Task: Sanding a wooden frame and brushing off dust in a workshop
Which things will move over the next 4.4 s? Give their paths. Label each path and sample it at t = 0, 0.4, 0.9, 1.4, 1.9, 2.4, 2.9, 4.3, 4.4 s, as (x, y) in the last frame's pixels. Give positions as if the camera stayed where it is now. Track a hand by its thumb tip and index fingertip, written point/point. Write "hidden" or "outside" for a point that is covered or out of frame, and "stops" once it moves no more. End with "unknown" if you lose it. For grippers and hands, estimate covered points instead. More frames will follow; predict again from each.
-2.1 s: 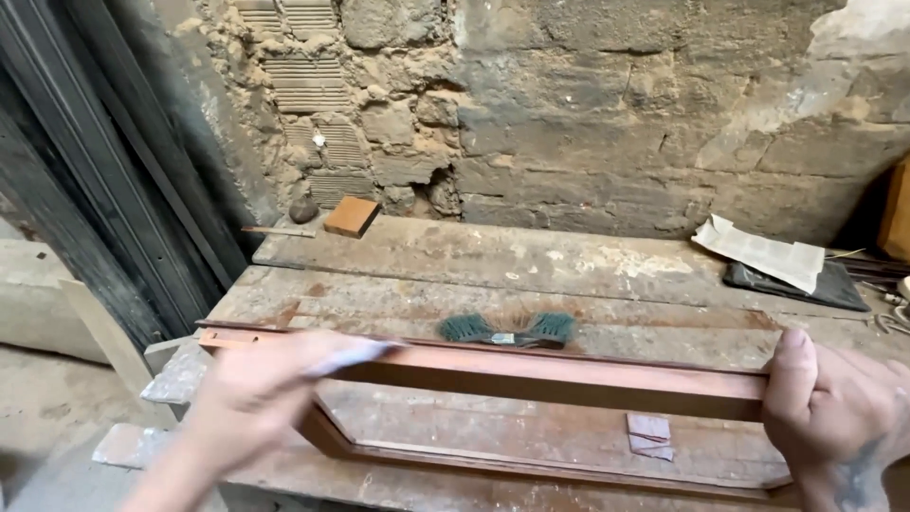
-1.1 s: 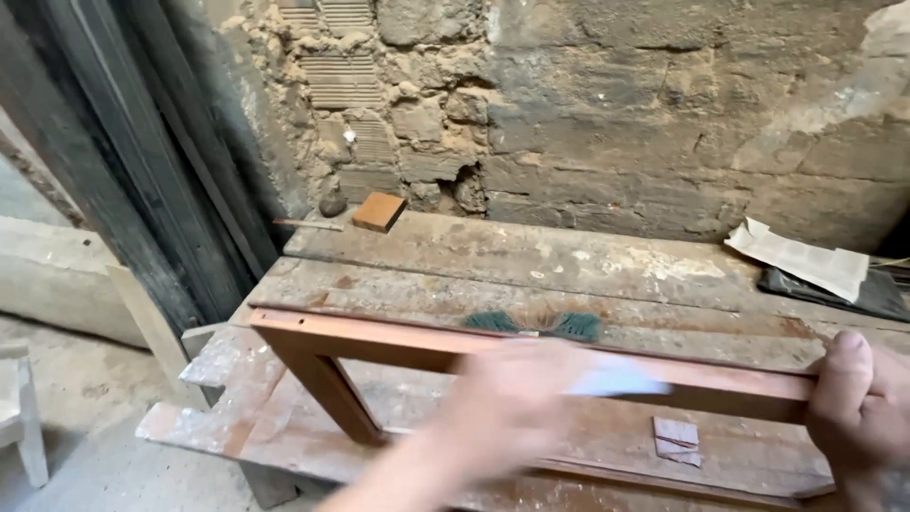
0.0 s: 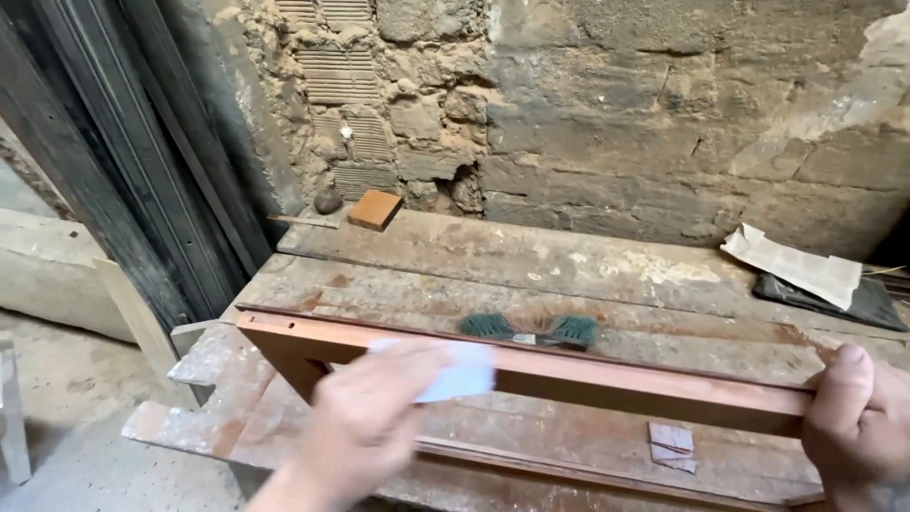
long wooden frame: (626, 390) (636, 392) (630, 378) (623, 376) (628, 374) (590, 381) (552, 387) (598, 373) (603, 374)
white folded sandpaper: (448, 370) (502, 374) (460, 359) (427, 350) (471, 355) (518, 391) (101, 277) (437, 324) (410, 313)
left hand: (407, 399)/(450, 362) (472, 404)/(514, 372) (445, 388)/(482, 353) (409, 378)/(454, 347) (435, 381)/(472, 348) (450, 409)/(490, 380) (99, 289)/(102, 262) (278, 276)/(260, 323) (273, 277)/(263, 322)
right hand: (855, 353)/(809, 402) (862, 353)/(826, 407) (852, 338)/(811, 380) (833, 331)/(805, 376) (831, 335)/(792, 379) unknown

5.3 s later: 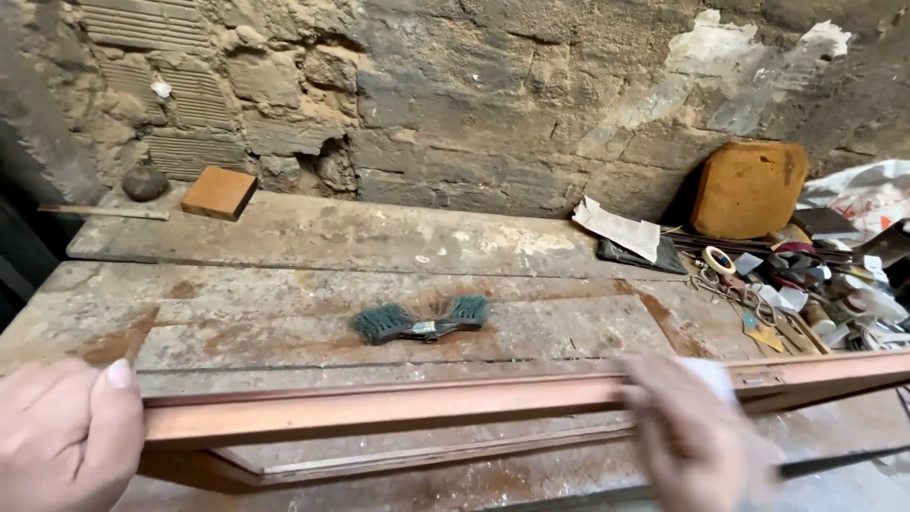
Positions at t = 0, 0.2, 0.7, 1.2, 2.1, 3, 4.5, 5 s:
long wooden frame: (533, 398) (556, 389) (558, 386) (559, 383) (478, 369) (438, 392) (407, 378) (463, 370)
white folded sandpaper: (697, 381) (446, 380) (482, 373) (475, 370) (641, 344) (203, 378) hidden hidden
left hand: (111, 359)/(101, 435) (119, 358)/(109, 424) (124, 346)/(107, 420) (123, 340)/(109, 421) (53, 376)/(78, 341) (80, 404)/(109, 401) (121, 378)/(155, 396) (171, 387)/(190, 375)
right hand: (631, 396)/(629, 362) (317, 439)/(325, 386) (372, 395)/(386, 417) (361, 404)/(361, 392) (576, 359)/(555, 329) (120, 408)/(81, 375) (113, 400)/(115, 371) (32, 423)/(64, 442)

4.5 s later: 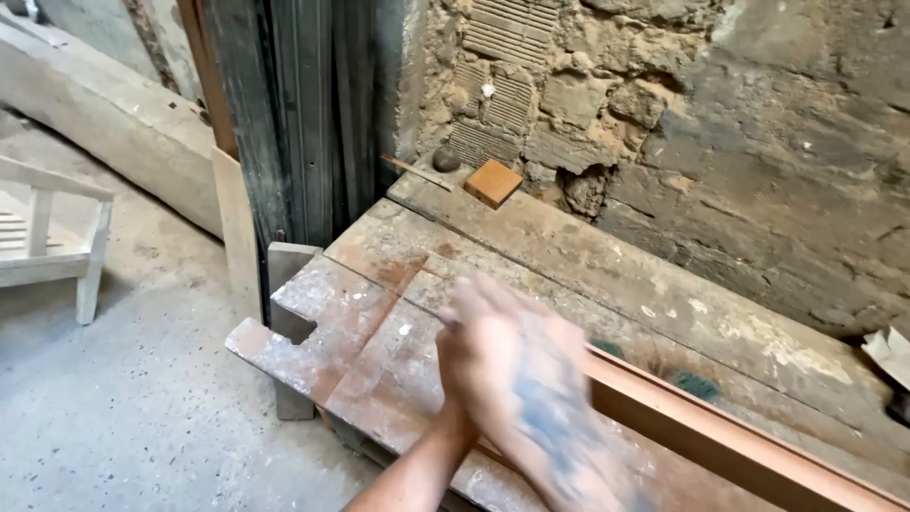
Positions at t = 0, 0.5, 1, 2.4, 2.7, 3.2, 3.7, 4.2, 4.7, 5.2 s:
long wooden frame: (711, 438) (736, 457) (783, 483) (823, 499) (829, 499) (805, 483) (804, 503) (781, 444) (765, 426) (581, 366)
white folded sandpaper: hidden hidden (561, 324) outside outside outside (516, 333) (497, 307) (491, 302) (561, 332)
left hand: (470, 310)/(477, 333) (468, 328)/(478, 326) (473, 308)/(465, 305) (427, 292)/(445, 311) (429, 289)/(451, 292) (429, 300)/(430, 273) (490, 303)/(499, 305) (475, 293)/(511, 319) (484, 297)/(499, 319) (480, 293)/(514, 341)
right hand: (468, 324)/(471, 303) (480, 325)/(486, 348) (524, 333)/(529, 318) outside outside outside (527, 345)/(555, 336) (516, 319)/(541, 320) (494, 312)/(519, 316) (520, 344)/(544, 333)

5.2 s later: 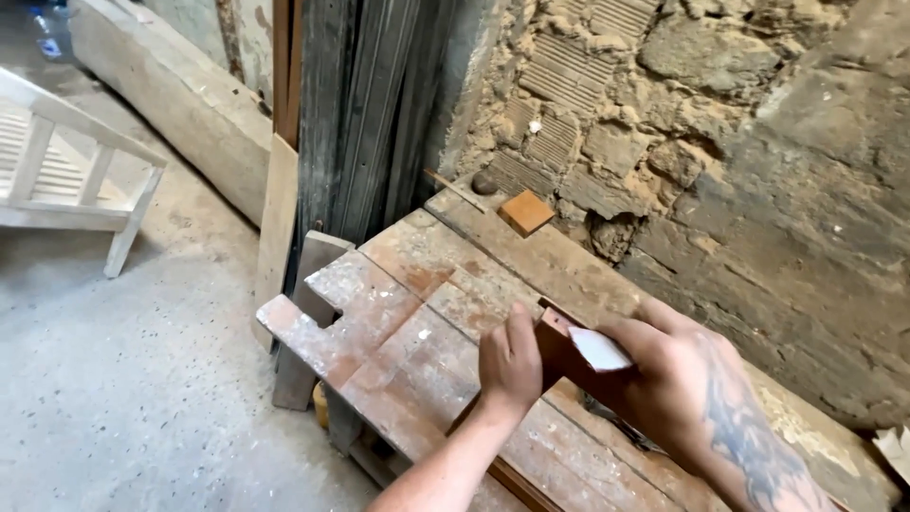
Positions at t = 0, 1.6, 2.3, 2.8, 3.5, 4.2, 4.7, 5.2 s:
long wooden frame: (604, 391) outside outside outside outside outside outside outside
white folded sandpaper: (599, 350) hidden (735, 474) outside outside (640, 445) outside (562, 395)
left hand: (519, 308)/(542, 359) (494, 308)/(502, 347) (487, 304)/(505, 336) (488, 310)/(498, 348) (493, 306)/(505, 341) (486, 322)/(506, 364) (490, 315)/(506, 358) (483, 340)/(479, 333)

